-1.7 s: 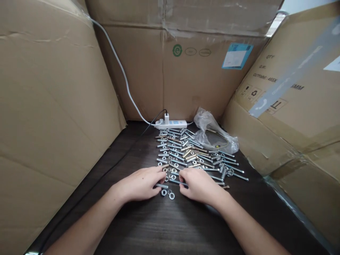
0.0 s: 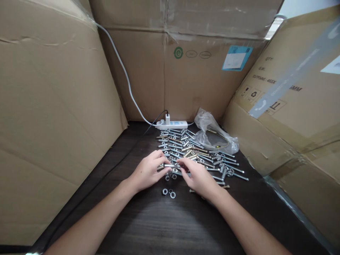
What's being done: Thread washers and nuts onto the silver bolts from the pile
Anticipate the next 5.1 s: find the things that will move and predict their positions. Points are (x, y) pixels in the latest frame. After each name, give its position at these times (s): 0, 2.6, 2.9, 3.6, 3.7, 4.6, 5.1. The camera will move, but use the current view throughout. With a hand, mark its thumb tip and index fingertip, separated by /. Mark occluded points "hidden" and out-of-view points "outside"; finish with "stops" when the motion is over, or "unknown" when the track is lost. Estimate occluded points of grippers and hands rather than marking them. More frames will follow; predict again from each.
silver bolt: (175, 166) (163, 157) (164, 157) (162, 158) (162, 158) (170, 170) (171, 171)
silver flat washer: (173, 195) (173, 195) (173, 195) (174, 196) (174, 196) (175, 169) (176, 170)
left hand: (170, 168)/(171, 166) (165, 159)/(167, 160) (165, 158)/(168, 158) (165, 159)/(166, 160) (165, 159)/(166, 160) (171, 173)/(175, 172) (175, 178)/(174, 176)

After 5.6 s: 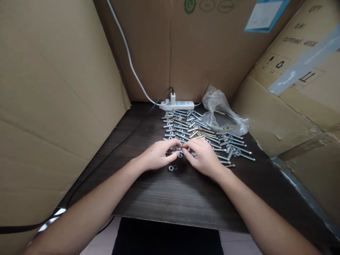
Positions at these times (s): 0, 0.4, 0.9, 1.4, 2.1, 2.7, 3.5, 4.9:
thin split lock washer: (175, 167) (175, 167) (179, 153) (180, 149) (179, 146) (180, 147) (181, 148) hidden
left hand: (179, 153)/(182, 150) (175, 149)/(177, 145) (176, 151)/(177, 148) (177, 154)/(179, 151) (177, 151)/(177, 148) (174, 147)/(175, 144) (176, 151)/(177, 148) (176, 148)/(177, 146)
right hand: (183, 150)/(183, 151) (178, 169)/(177, 167) (181, 157)/(182, 157) (182, 152)/(181, 150) (185, 149)/(179, 147) (178, 169)/(175, 167) (184, 151)/(183, 150) (178, 169)/(177, 165)

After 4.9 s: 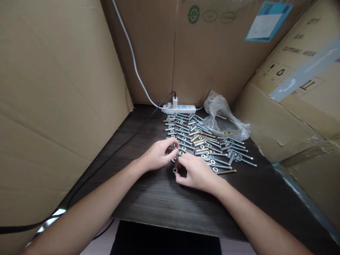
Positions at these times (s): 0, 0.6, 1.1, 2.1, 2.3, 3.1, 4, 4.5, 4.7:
silver hex nut: (175, 170) (184, 153) (183, 151) stops
right hand: (179, 172)/(178, 169) (184, 157)/(184, 153) (184, 154)/(185, 156) (184, 153)/(183, 153) (185, 152)/(183, 152) (183, 154)/(182, 153) (184, 154)/(182, 149) (185, 154)/(182, 150) (184, 154)/(181, 152)

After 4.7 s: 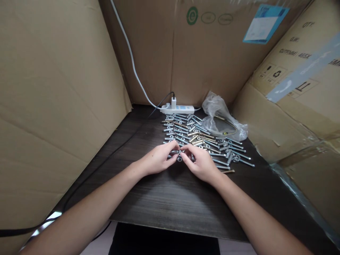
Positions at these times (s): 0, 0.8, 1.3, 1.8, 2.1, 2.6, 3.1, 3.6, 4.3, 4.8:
right hand: (182, 155)/(180, 153) (183, 155)/(181, 154) (181, 156)/(180, 152) (182, 157)/(179, 153) (182, 157)/(179, 151) (181, 156)/(179, 154) (181, 156)/(180, 154) (181, 155)/(180, 156) (181, 157)/(180, 156) (181, 156)/(183, 161)

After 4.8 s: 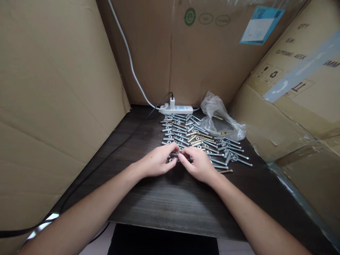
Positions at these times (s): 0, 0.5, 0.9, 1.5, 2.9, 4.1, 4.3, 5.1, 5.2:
silver bolt: (174, 154) (175, 154) (175, 154) (174, 153) (176, 155) (226, 120) (220, 117) hidden hidden
silver metal sleeve: (173, 154) (173, 154) (173, 154) (172, 153) (174, 155) (223, 120) (217, 118) hidden hidden
silver flat washer: hidden hidden hidden hidden hidden (231, 119) (224, 117) hidden hidden
silver hex nut: (179, 154) (179, 154) (180, 154) (179, 153) (179, 154) (233, 118) (226, 117) hidden hidden
left hand: (178, 160)/(180, 156) (177, 158)/(180, 155) (177, 158)/(180, 154) (176, 158)/(177, 154) (177, 159)/(180, 155) (168, 142)/(169, 144) (166, 141)/(168, 144) stops
right hand: (180, 156)/(182, 161) (182, 156)/(180, 157) (180, 157)/(179, 153) (179, 156)/(178, 157) (179, 156)/(179, 156) (229, 118)/(229, 120) (223, 116)/(222, 117) (214, 128)/(212, 129) (215, 131)/(212, 131)

